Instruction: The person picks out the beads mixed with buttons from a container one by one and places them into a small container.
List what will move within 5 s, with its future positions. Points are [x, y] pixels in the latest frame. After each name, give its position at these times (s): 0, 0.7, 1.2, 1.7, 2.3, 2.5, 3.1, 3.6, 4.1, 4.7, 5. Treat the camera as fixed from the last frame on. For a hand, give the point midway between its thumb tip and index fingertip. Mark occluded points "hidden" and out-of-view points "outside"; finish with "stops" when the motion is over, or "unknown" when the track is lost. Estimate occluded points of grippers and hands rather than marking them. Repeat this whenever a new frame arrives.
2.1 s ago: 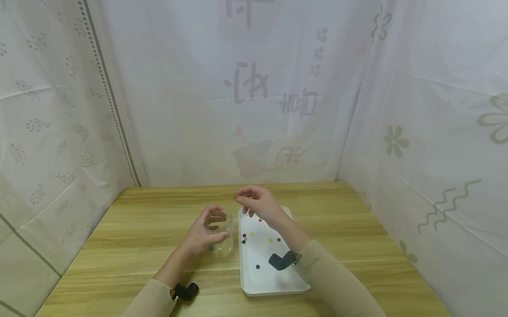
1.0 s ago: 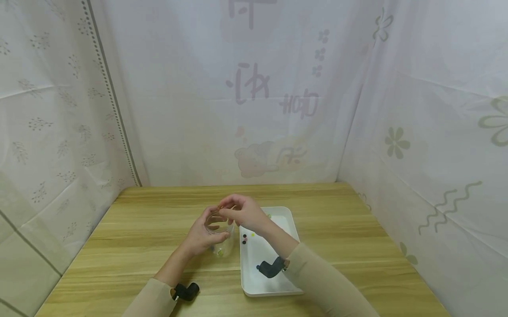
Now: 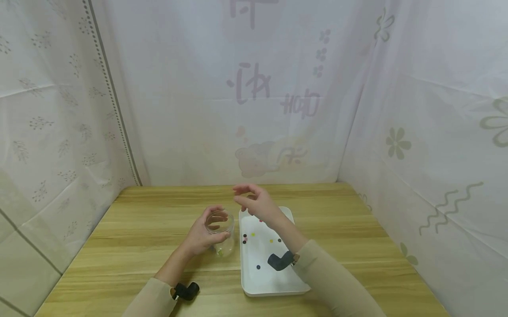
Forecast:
gray-green bead: [268, 216] [268, 216] [268, 216] [260, 216] [243, 228] [243, 228] [243, 228] [243, 228] [243, 232] stops
right hand: [242, 195] [264, 201] [276, 212] [273, 217] [269, 215] [267, 216] [255, 229] [253, 234] stops

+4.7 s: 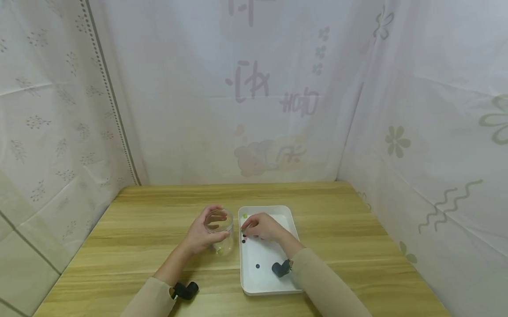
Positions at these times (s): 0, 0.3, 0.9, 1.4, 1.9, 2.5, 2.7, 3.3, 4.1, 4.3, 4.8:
gray-green bead: [242, 231] [242, 230] [242, 227] [245, 215] [247, 205] [242, 197] [237, 198] [223, 205] hidden hidden hidden
right hand: [252, 233] [252, 233] [252, 229] [255, 217] [256, 207] [251, 199] [245, 199] [232, 207] [229, 211] [235, 205] [251, 198]

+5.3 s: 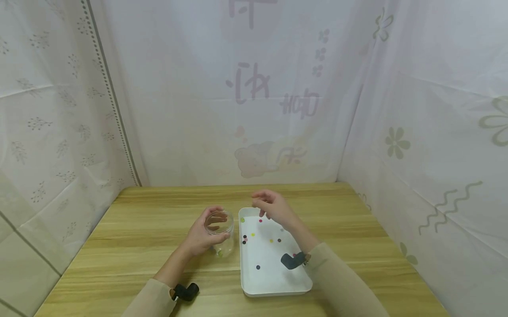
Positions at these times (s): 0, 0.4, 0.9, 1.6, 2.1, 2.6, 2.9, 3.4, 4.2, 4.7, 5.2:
yellow-green bead: [243, 220] [243, 220] [243, 220] [243, 220] [243, 220] [243, 220] [243, 220] [243, 220] [243, 219] [246, 211] [246, 206]
right hand: [261, 201] [264, 202] [266, 205] [259, 213] [253, 218] [252, 221] [252, 222] [251, 225] [252, 223] [254, 213] [255, 207]

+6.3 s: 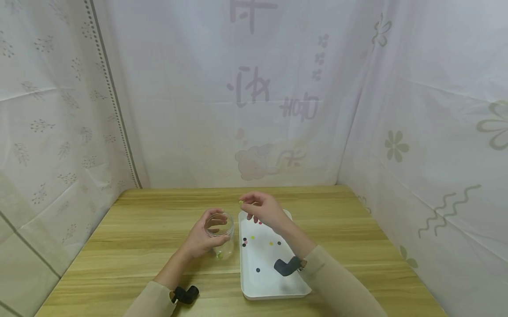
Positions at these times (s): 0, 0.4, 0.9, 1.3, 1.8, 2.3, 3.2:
yellow-green bead: [240, 202] [232, 202] [226, 203] [225, 206] [220, 210] hidden hidden
right hand: [248, 205] [239, 203] [234, 206] [233, 209] [229, 213] [226, 218] [239, 204]

